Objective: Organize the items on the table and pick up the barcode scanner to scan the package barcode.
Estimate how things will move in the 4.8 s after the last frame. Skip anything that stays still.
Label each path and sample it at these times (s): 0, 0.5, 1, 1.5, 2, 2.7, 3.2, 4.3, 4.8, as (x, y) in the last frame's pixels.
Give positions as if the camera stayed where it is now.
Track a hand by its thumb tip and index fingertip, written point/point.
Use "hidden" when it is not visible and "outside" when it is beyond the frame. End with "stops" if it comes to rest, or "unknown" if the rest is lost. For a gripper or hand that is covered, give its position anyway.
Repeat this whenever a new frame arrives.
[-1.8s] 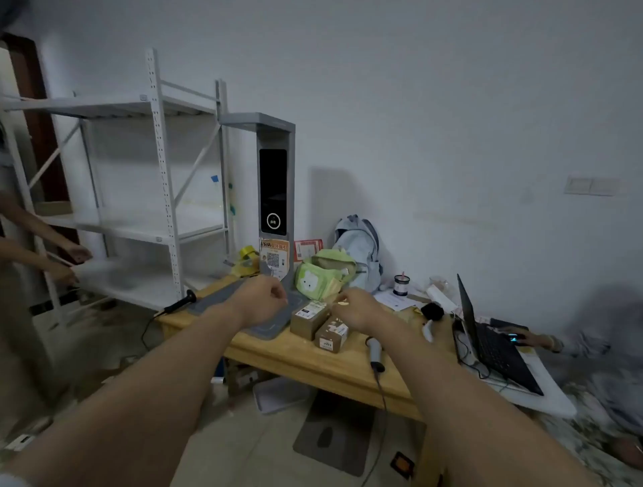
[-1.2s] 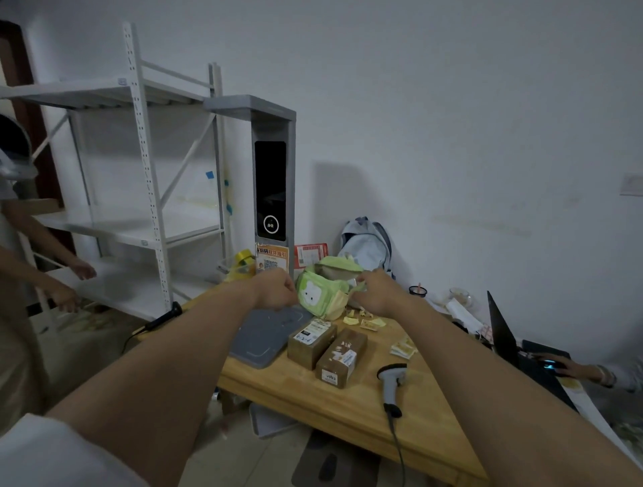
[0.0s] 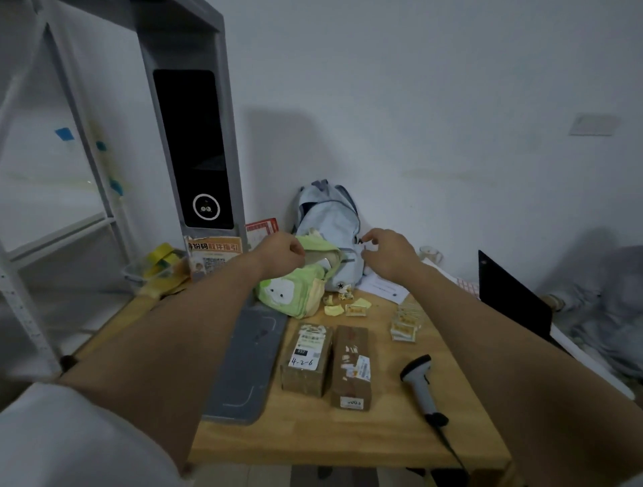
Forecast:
gray handheld barcode scanner: (422, 388) (422, 388) (422, 388) (422, 388) (423, 387) (418, 352) (394, 349) (403, 357) (413, 410)
left hand: (304, 260)/(305, 261) (345, 260)/(343, 263) (367, 292)/(364, 295) (360, 332)/(363, 337) (355, 368)/(353, 348) (343, 347)/(348, 342) (305, 343)/(305, 338) (307, 360)/(305, 355) (303, 358)/(304, 356)
right hand: (362, 249)/(363, 237) (391, 255)/(391, 250) (405, 287)/(407, 280) (417, 344)/(430, 333) (409, 388)/(427, 389) (415, 361)/(416, 359) (400, 353)/(401, 352) (401, 359)/(401, 357) (403, 394)/(412, 388)

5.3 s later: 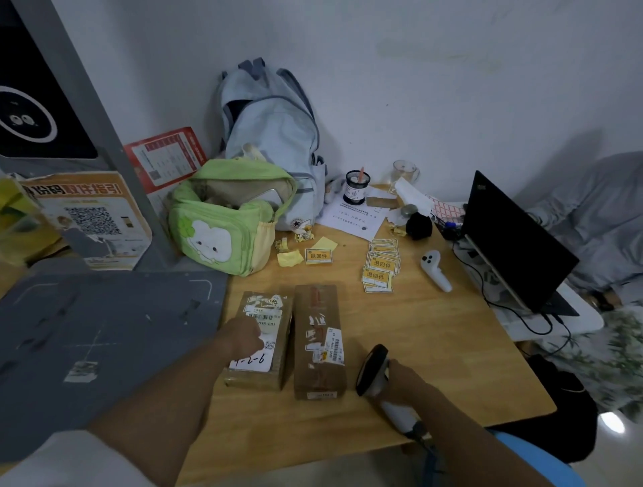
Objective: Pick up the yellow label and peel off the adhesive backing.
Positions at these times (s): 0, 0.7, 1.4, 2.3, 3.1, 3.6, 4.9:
gray handheld barcode scanner: (387, 394) (376, 376) stops
yellow return label: (377, 276) (377, 276) (377, 276) (372, 268) (352, 203) (343, 136) (406, 58)
left hand: (259, 340)/(259, 336) (287, 241)/(292, 241) (339, 235)/(341, 233) (359, 267)/(361, 264) (337, 200)/(338, 191) (315, 138)/(319, 128) (477, 84)/(499, 49)
right hand: (379, 379)/(391, 366) (412, 232)/(406, 233) (406, 234)/(401, 235) (385, 269)/(388, 261) (376, 201)/(370, 206) (368, 136)/(363, 144) (444, 19)/(415, 57)

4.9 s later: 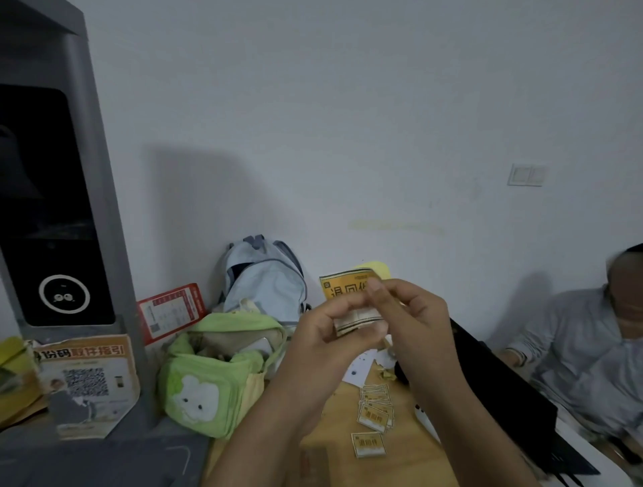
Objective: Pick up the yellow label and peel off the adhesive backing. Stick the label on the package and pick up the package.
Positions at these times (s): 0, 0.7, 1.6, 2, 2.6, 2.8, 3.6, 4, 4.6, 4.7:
long brown cardboard package: (312, 469) (312, 469) (312, 469) (312, 469) (312, 469) (312, 469) (312, 469) (314, 486) (363, 366) (384, 356)
yellow return label: (349, 294) (364, 284) (341, 319) (341, 323) (312, 371) (316, 408) (313, 473) (311, 480) (361, 364) (381, 347)
pale yellow label backing paper: (375, 269) (350, 284) (298, 370) (307, 399) stops
left hand: (388, 316)/(396, 299) (355, 289)/(367, 279) (293, 361)/(295, 362) (318, 322)/(326, 334) (295, 371)/(296, 375) (303, 414)/(300, 413) (309, 482)/(304, 472) outside/(288, 485) (351, 367)/(335, 355) (368, 349)/(356, 343)
right hand: (366, 277)/(354, 293) (352, 284)/(344, 276) (352, 323)/(358, 335) (350, 331)/(352, 342) (322, 370)/(325, 375) (326, 402)/(330, 406) (327, 468)/(330, 475) (327, 468)/(349, 470) (358, 380)/(355, 383) (379, 364)/(378, 362)

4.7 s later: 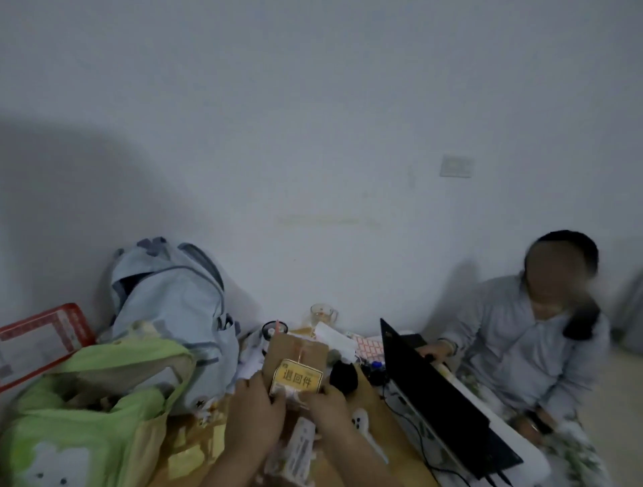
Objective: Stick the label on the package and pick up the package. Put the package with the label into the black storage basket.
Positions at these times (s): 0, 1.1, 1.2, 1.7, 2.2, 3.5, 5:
long brown cardboard package: (291, 407) hidden hidden hidden hidden hidden outside
yellow return label: (296, 382) hidden hidden hidden hidden hidden outside

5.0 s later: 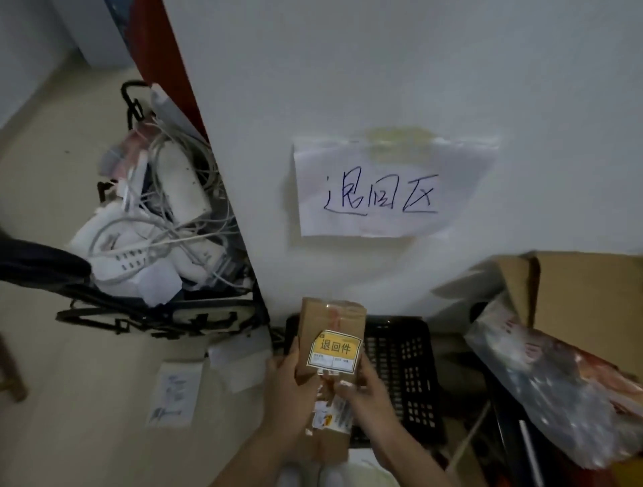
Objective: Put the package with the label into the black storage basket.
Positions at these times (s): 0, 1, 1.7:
yellow return label: (335, 351) (324, 367) (335, 363)
left hand: (320, 374)/(312, 333) (325, 384)/(316, 367) (325, 378)/(324, 373)
right hand: (338, 385)/(337, 349) (325, 396)/(325, 380) (328, 384)/(327, 377)

